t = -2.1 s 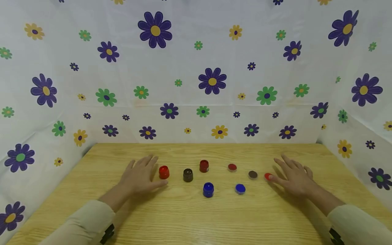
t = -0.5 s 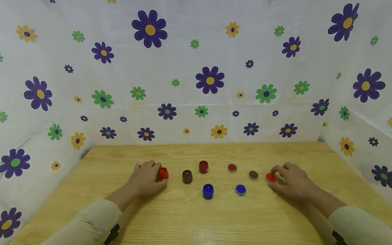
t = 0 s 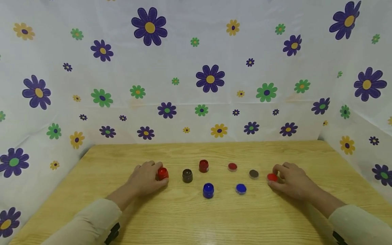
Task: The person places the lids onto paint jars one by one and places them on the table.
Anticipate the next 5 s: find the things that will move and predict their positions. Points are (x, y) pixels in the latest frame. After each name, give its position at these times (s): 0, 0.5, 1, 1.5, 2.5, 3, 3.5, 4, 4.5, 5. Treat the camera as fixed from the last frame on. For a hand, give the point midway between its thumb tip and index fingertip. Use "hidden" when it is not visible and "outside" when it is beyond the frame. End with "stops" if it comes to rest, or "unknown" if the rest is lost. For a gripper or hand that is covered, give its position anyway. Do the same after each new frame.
bright red paint jar: (162, 174) (162, 176) (166, 177) (171, 184) (183, 194) (192, 205) (203, 207) (204, 206) (206, 207) (208, 212)
bright red jar lid: (273, 178) (275, 177) (274, 176) (272, 179) (251, 192) (239, 206) (227, 208) (226, 202) (223, 200) (220, 203)
left hand: (161, 170) (160, 174) (163, 176) (167, 183) (179, 191) (186, 201) (198, 203) (198, 205) (200, 205) (202, 208)
right hand: (260, 176) (263, 177) (262, 176) (259, 179) (240, 191) (229, 204) (217, 205) (215, 200) (213, 198) (211, 201)

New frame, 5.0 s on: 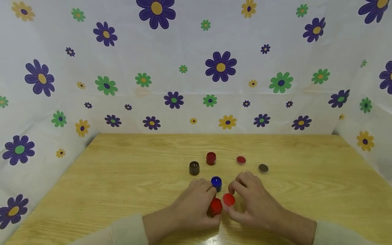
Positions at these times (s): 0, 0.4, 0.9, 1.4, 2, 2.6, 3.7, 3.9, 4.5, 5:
bright red jar lid: (228, 199) (225, 204) (223, 208) (224, 211) (222, 209) stops
left hand: (209, 203) (210, 207) (211, 209) (213, 212) (214, 209) (212, 205) stops
right hand: (219, 197) (216, 201) (214, 205) (214, 208) (212, 205) (211, 199) (214, 203) stops

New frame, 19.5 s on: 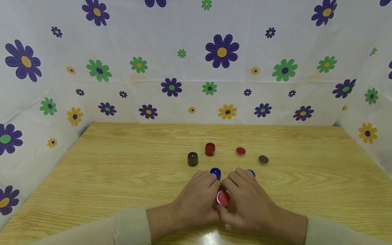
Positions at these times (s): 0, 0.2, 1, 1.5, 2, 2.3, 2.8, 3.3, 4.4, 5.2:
bright red paint jar: hidden hidden hidden hidden hidden hidden hidden (205, 199) (151, 172) (121, 167)
bright red jar lid: (223, 199) (223, 198) (224, 200) (223, 198) (223, 200) (223, 200) (222, 200) (206, 195) (151, 166) (119, 162)
left hand: (214, 196) (214, 196) (215, 199) (215, 199) (216, 199) (216, 200) (214, 200) (198, 195) (149, 169) (122, 162)
right hand: (214, 195) (214, 195) (214, 194) (215, 196) (214, 197) (214, 197) (213, 197) (218, 195) (249, 189) (264, 186)

